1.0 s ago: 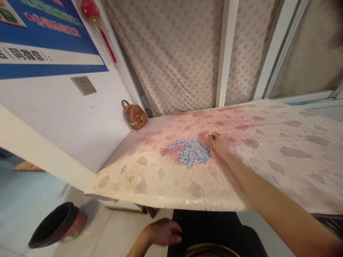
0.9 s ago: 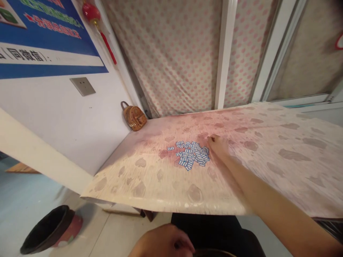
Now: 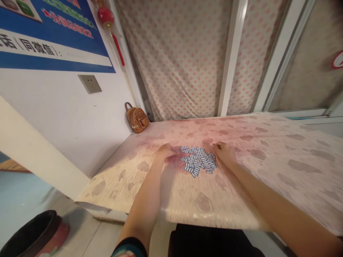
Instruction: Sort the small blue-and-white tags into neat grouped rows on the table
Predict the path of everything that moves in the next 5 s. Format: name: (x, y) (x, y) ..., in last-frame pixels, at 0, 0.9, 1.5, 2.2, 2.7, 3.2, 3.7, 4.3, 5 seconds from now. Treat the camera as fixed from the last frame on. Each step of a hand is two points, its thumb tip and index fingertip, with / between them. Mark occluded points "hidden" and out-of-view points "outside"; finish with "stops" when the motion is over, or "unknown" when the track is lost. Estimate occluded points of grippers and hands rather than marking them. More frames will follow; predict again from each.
blue-and-white striped tag: hidden (196, 145) (204, 141) hidden hidden (207, 139) (209, 139) (209, 139) (201, 141)
blue-and-white striped tag: hidden hidden hidden (187, 148) (195, 145) hidden hidden hidden hidden
blue-and-white striped tag: hidden hidden hidden hidden hidden hidden hidden (199, 147) (196, 142)
left hand: (178, 154)/(172, 154) (191, 145)/(189, 147) (183, 148)/(182, 148) (183, 147)/(184, 148) (191, 144)/(192, 145) (198, 148)/(196, 148) (199, 149)/(197, 147) (199, 147)/(199, 146) (194, 141)/(194, 141)
right hand: (215, 145)/(215, 150) (201, 143)/(202, 146) (209, 140)/(209, 143) (204, 150)/(205, 154) (207, 144)/(205, 145) (210, 142)/(211, 145) (212, 142)/(212, 146) (211, 141)/(212, 146) (203, 143)/(205, 145)

